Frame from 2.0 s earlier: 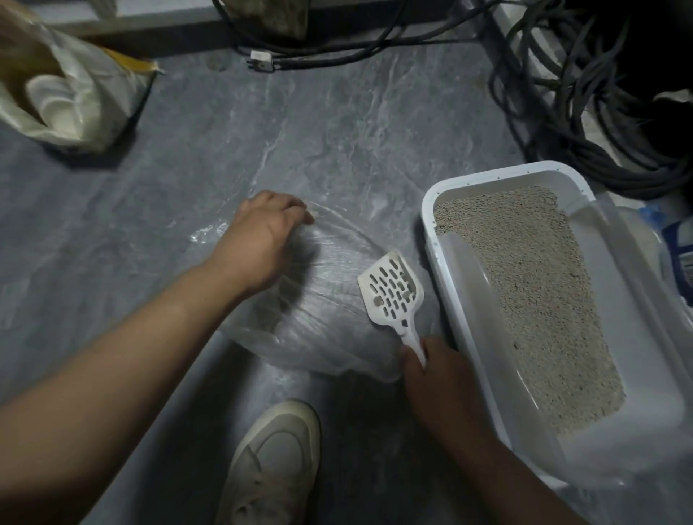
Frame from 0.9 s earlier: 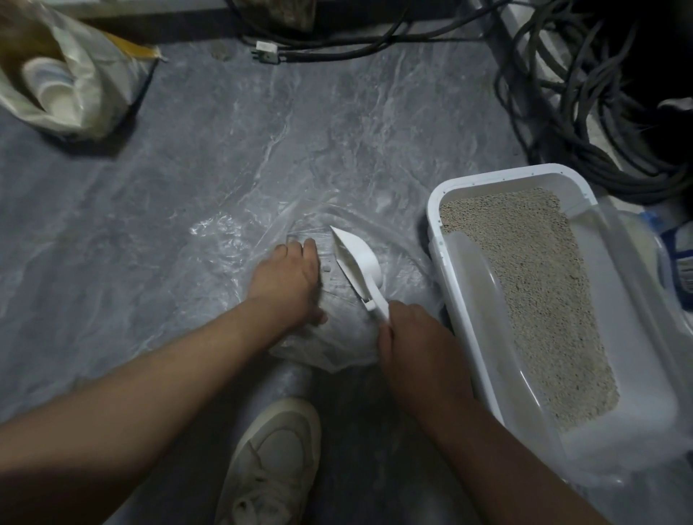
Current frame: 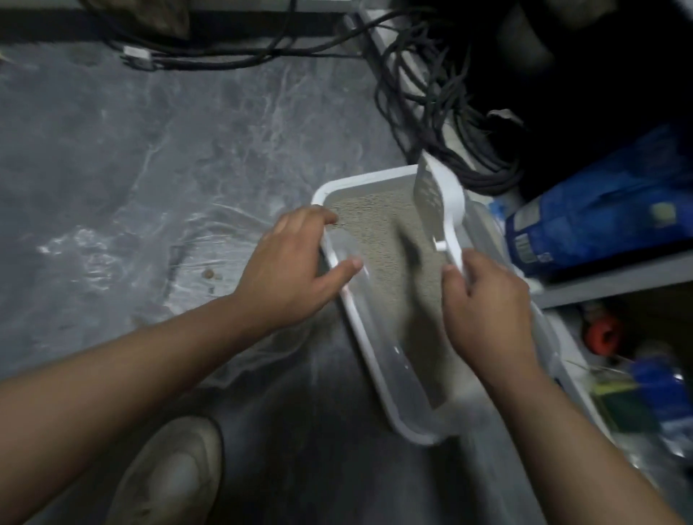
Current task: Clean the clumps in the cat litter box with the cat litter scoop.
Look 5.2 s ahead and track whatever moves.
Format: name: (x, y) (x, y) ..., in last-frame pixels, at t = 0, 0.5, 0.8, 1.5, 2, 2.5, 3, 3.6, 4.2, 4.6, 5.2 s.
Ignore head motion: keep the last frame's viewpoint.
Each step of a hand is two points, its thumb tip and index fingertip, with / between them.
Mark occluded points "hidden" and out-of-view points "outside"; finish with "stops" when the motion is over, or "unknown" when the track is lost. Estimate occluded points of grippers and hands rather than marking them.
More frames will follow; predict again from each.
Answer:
white slotted litter scoop: (442, 211) (412, 236) (363, 225) (436, 283) (436, 366) (411, 354) (394, 332) (367, 278) (358, 257) (358, 252) (384, 260)
left hand: (359, 258)/(333, 217) (377, 285)/(342, 222) (368, 287)/(337, 225) (362, 296)/(334, 228) (356, 298)/(334, 229) (359, 299)/(337, 228) (362, 299)/(337, 229) (358, 297)/(335, 227) (369, 293)/(335, 227) (373, 288)/(340, 226) (369, 297)/(343, 229)
right hand: (453, 267)/(454, 277) (439, 270)/(438, 257) (395, 254)/(384, 235) (464, 316)/(452, 318) (465, 366)/(462, 382) (430, 361)/(421, 369) (402, 341)/(392, 353) (375, 287)/(368, 294) (363, 274)/(353, 283) (366, 270)/(361, 281) (385, 285)/(383, 304)

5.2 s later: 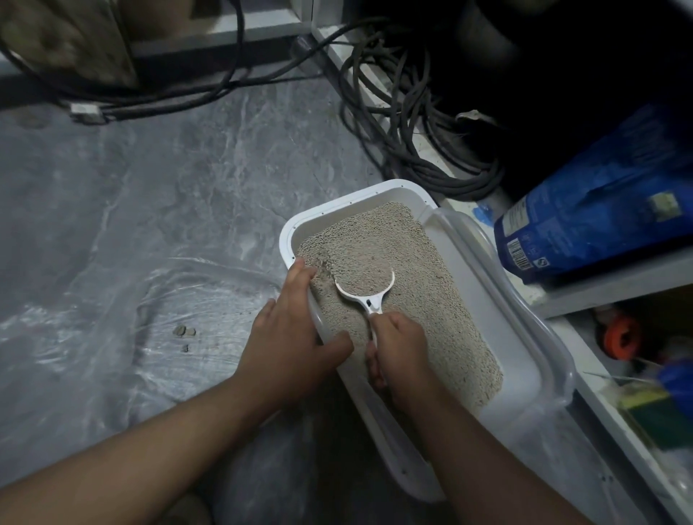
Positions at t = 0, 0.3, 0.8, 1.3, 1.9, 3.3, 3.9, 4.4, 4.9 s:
white slotted litter scoop: (367, 290) (369, 292) (347, 300) (347, 299) (348, 298) (234, 293) (223, 336) (248, 321) (407, 283)
clear plastic bag: (195, 336) (195, 336) (195, 336) (195, 336) (195, 336) (195, 336) (193, 357) (195, 342) (195, 342)
left hand: (349, 341)/(314, 267) (349, 340)/(314, 267) (346, 343)/(311, 266) (344, 344)/(310, 267) (346, 341)/(309, 266) (178, 358)/(177, 316) (193, 381)/(171, 333) (210, 350)/(187, 303) (352, 302)/(317, 268)
right hand: (371, 318)/(373, 339) (377, 332)/(374, 352) (365, 342)/(363, 358) (364, 342)/(365, 361) (365, 340)/(362, 358) (253, 357)/(253, 371) (251, 376)/(252, 379) (267, 368)/(275, 374) (417, 316)/(406, 331)

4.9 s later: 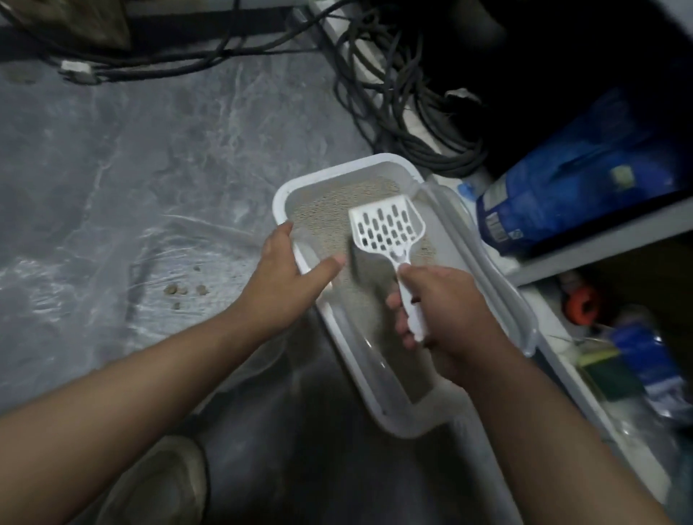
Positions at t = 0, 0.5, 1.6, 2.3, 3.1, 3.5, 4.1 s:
white slotted litter scoop: (391, 238) (440, 313) (453, 322) (440, 311) (407, 289) (400, 280) (392, 266)
left hand: (340, 258)/(308, 228) (337, 281)/(314, 212) (331, 283)/(321, 241) stops
right hand: (399, 268)/(388, 282) (464, 326)/(454, 338) (485, 319)/(485, 336) (469, 311)/(466, 329) (424, 295)/(420, 313) (414, 284)/(410, 301) (409, 269)/(399, 279)

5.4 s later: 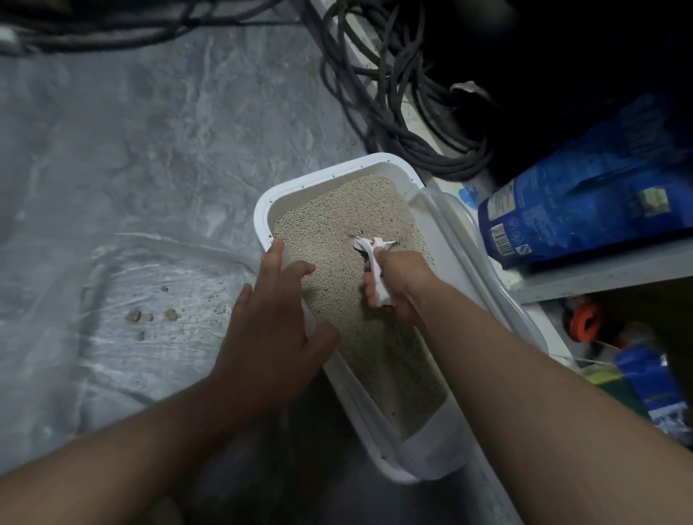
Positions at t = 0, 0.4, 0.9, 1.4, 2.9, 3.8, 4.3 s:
white slotted litter scoop: (372, 249) (375, 247) (386, 253) (389, 274) (392, 271) (394, 271) (397, 262)
left hand: (332, 328)/(314, 270) (332, 326)/(313, 268) (330, 330)/(312, 273) (327, 330)/(309, 271) (325, 327)/(306, 269) (323, 328)/(305, 268) (340, 322)/(312, 254)
right hand: (376, 253)/(366, 267) (372, 255)/(366, 278) (378, 289)/(379, 311) (382, 316)/(383, 342) (384, 317)/(382, 335) (387, 319)/(385, 341) (387, 317)/(387, 339)

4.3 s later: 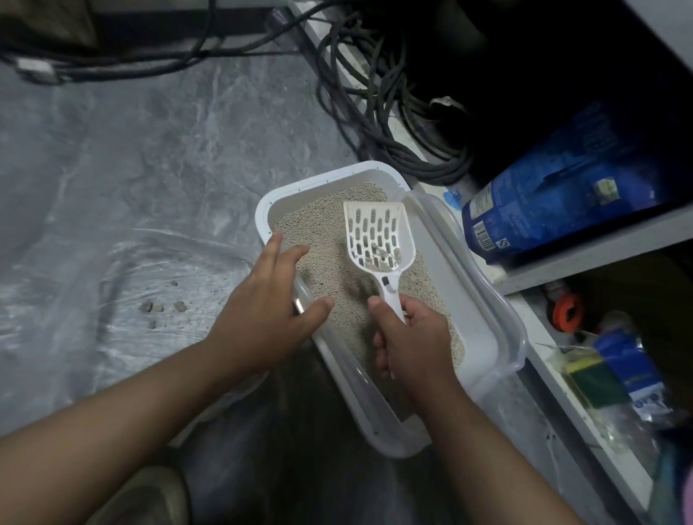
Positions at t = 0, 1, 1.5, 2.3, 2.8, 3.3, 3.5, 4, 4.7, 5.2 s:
white slotted litter scoop: (381, 248) (184, 304) (200, 310) (271, 217) (426, 243) (353, 221) (340, 243) (359, 252) (392, 228) (388, 279)
clear plastic bag: (165, 312) (168, 330) (173, 331) (170, 317) stops
left hand: (332, 302)/(307, 244) (164, 357)/(134, 307) (166, 352)/(141, 308) (231, 282)/(199, 247) (330, 286)/(288, 232) (313, 295)/(281, 237) (313, 296)/(281, 236) (313, 295)/(282, 237) (313, 294)/(282, 236) (311, 299)/(280, 239)
right hand: (374, 297)/(375, 317) (207, 351)/(216, 346) (229, 354)/(231, 346) (273, 286)/(270, 286) (444, 285)/(437, 282) (379, 251)/(374, 236) (373, 269)/(363, 252) (403, 276)/(390, 262) (431, 257)/(419, 247) (423, 310)/(412, 297)

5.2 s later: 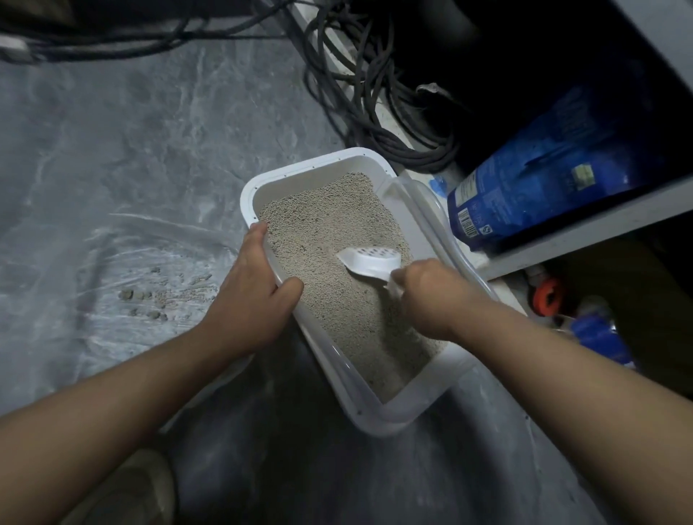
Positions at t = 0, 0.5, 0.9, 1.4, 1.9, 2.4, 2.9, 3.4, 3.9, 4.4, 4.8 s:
white slotted litter scoop: (372, 263) (421, 328) (364, 344) (331, 300) (307, 255) (323, 253) (341, 248) (308, 257) (307, 256) (309, 253) (325, 232)
right hand: (406, 293)/(396, 281) (448, 344)/(439, 352) (380, 352)/(372, 352) (338, 312)/(331, 317) (312, 268)/(308, 287) (331, 277)/(325, 305) (345, 280)/(336, 306) (323, 290)/(320, 320) (324, 289)/(322, 320) (324, 289)/(322, 318) (338, 273)/(334, 302)

